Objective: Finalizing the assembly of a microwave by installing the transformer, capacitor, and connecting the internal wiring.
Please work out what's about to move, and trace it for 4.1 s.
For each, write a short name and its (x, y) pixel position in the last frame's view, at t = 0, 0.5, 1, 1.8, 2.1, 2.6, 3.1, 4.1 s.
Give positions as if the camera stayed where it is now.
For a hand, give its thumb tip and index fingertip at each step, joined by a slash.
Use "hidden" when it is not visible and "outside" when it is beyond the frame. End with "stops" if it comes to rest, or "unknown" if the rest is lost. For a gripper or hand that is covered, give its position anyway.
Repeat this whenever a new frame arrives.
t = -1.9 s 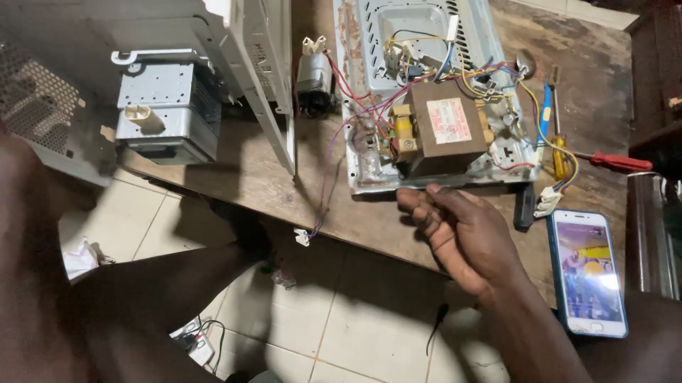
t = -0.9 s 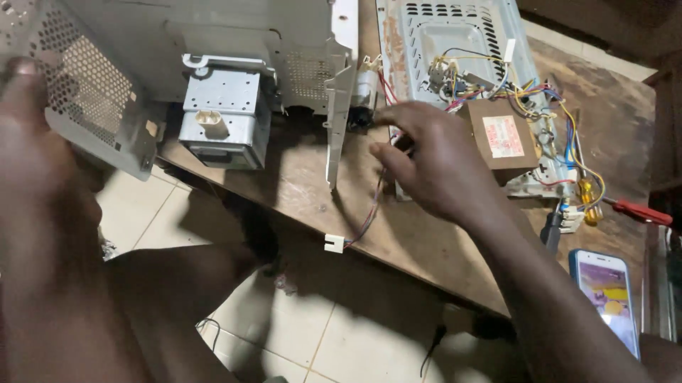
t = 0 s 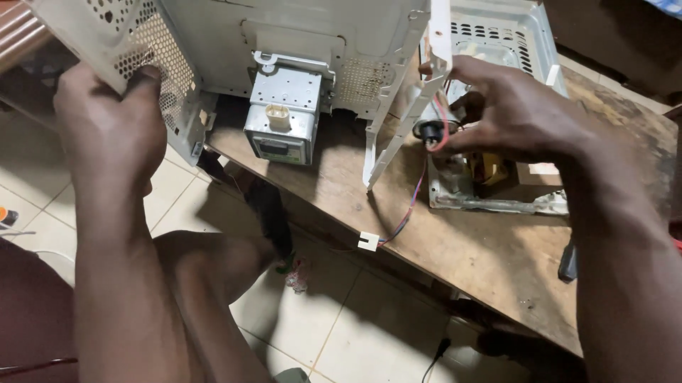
white metal microwave body: (286, 53) (282, 50) (284, 53) (281, 53) (280, 51) (307, 63) (321, 55) (303, 44)
silver cylindrical capacitor: (429, 113) (532, 78) (533, 96) (470, 94) (457, 103) (474, 101) stops
left hand: (152, 66)/(149, 50) (148, 69)/(149, 53) (147, 70)/(151, 59) (153, 69)/(144, 45) (169, 86)/(141, 74) (183, 129)/(181, 101) (238, 154)/(220, 106) (362, 257)/(362, 251)
right hand: (440, 153)/(435, 61) (566, 132)/(547, 38) (539, 103)/(541, 67) (459, 101)/(473, 59) (459, 107)/(471, 70) (403, 169)/(409, 144) (432, 120)/(425, 143) (476, 261)/(477, 251)

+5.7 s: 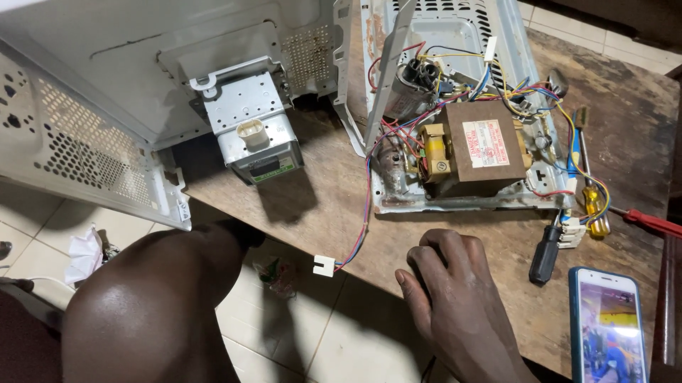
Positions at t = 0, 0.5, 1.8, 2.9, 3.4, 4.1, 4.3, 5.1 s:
brown transformer with label: (477, 148) (477, 148) (461, 149) (496, 142) (524, 97) (513, 131) (503, 138) (479, 154)
left hand: outside (369, 194)/(344, 172) (356, 184)/(374, 158) (381, 215)/(402, 202) (393, 220)/(432, 184) (412, 239)/(428, 228) (402, 233)/(423, 225) (383, 216)/(398, 204)
right hand: (402, 275)/(411, 266) (400, 280)/(411, 268) (440, 196)/(432, 93) (484, 198)/(492, 76) (516, 157)/(519, 29) (524, 185)/(502, 72) (497, 196)/(498, 74) (499, 190)/(457, 105)

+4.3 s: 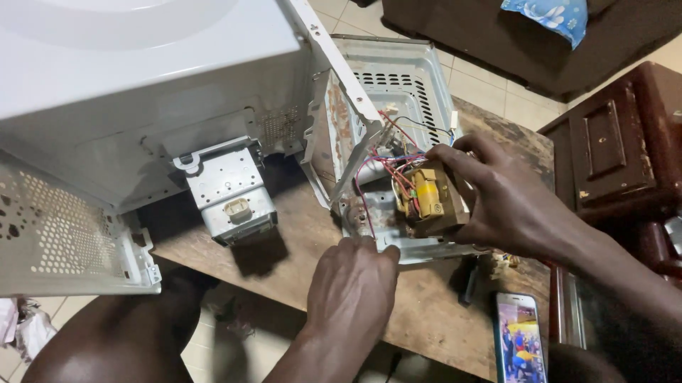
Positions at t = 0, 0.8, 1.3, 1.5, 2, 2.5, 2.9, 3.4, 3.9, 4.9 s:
brown transformer with label: (439, 196) (422, 208) (420, 210) (417, 213) (428, 215) (431, 215) (417, 213) (419, 214) stops
white fuse holder with red wire: hidden hidden hidden hidden (473, 211) (455, 218) (458, 213) (469, 204) (477, 218) (477, 219)
left hand: (365, 276)/(381, 267) (349, 262)/(361, 251) (355, 265)/(370, 232) (351, 267)/(366, 230) (354, 263)/(364, 242) (425, 259)/(431, 202) (418, 254)/(438, 184) (416, 257)/(436, 185) (406, 248)/(428, 187) (395, 248)/(408, 218)
right hand: (438, 244)/(433, 150) (438, 237)/(404, 171) (408, 254)/(404, 168) (425, 254)/(401, 172) (500, 204)/(499, 188) (462, 240)/(456, 193) (465, 229)/(447, 209) (479, 224)/(465, 195) (494, 231)/(484, 208) (506, 232)/(486, 218)

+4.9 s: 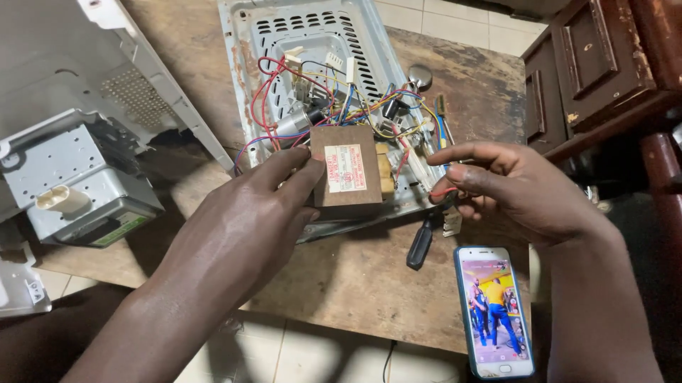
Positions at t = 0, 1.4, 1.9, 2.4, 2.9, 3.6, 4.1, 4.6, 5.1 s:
left hand: (306, 216)/(314, 177) (308, 218)/(310, 188) (289, 221)/(313, 159) (281, 237)/(308, 186) (307, 266)/(313, 202) (303, 254)/(323, 189) stops
right hand: (451, 174)/(431, 162) (468, 152)/(467, 151) (369, 205)/(360, 151) (509, 331)/(524, 236) (515, 261)/(530, 234) (512, 289)/(521, 237) (499, 294)/(518, 235) (500, 294)/(521, 237) (500, 293)/(524, 238)

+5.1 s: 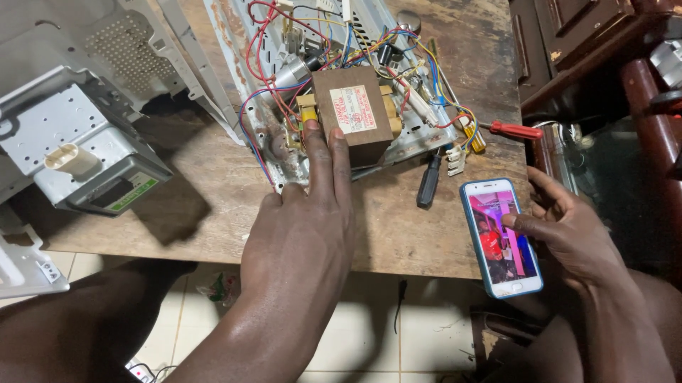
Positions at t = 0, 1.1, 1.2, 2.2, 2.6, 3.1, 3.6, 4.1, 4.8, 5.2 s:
right hand: (507, 223)/(524, 172) (522, 217)/(525, 168) (522, 220)/(531, 160) (515, 245)/(521, 162) (522, 213)/(522, 167) (519, 233)/(523, 162) (525, 239)/(524, 164) (518, 231)/(527, 163) (520, 231)/(521, 162) (520, 240)/(520, 164)

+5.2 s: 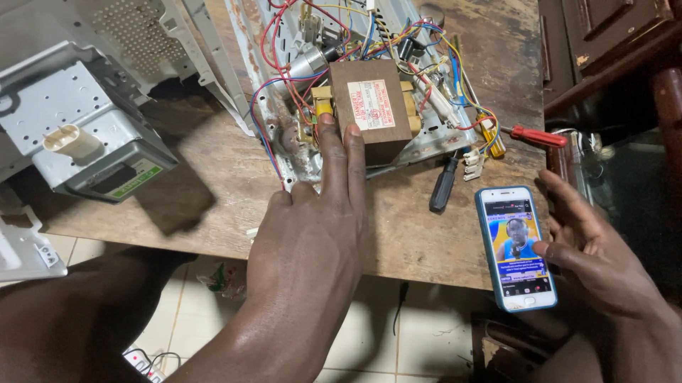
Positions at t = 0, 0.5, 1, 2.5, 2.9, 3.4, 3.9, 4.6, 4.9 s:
right hand: (535, 251)/(540, 171) (534, 223)/(543, 174) (534, 227)/(541, 173) (533, 261)/(540, 174) (527, 261)/(536, 175) (537, 230)/(541, 174) (536, 261)/(540, 171) (541, 225)/(545, 176) (542, 231)/(543, 176)

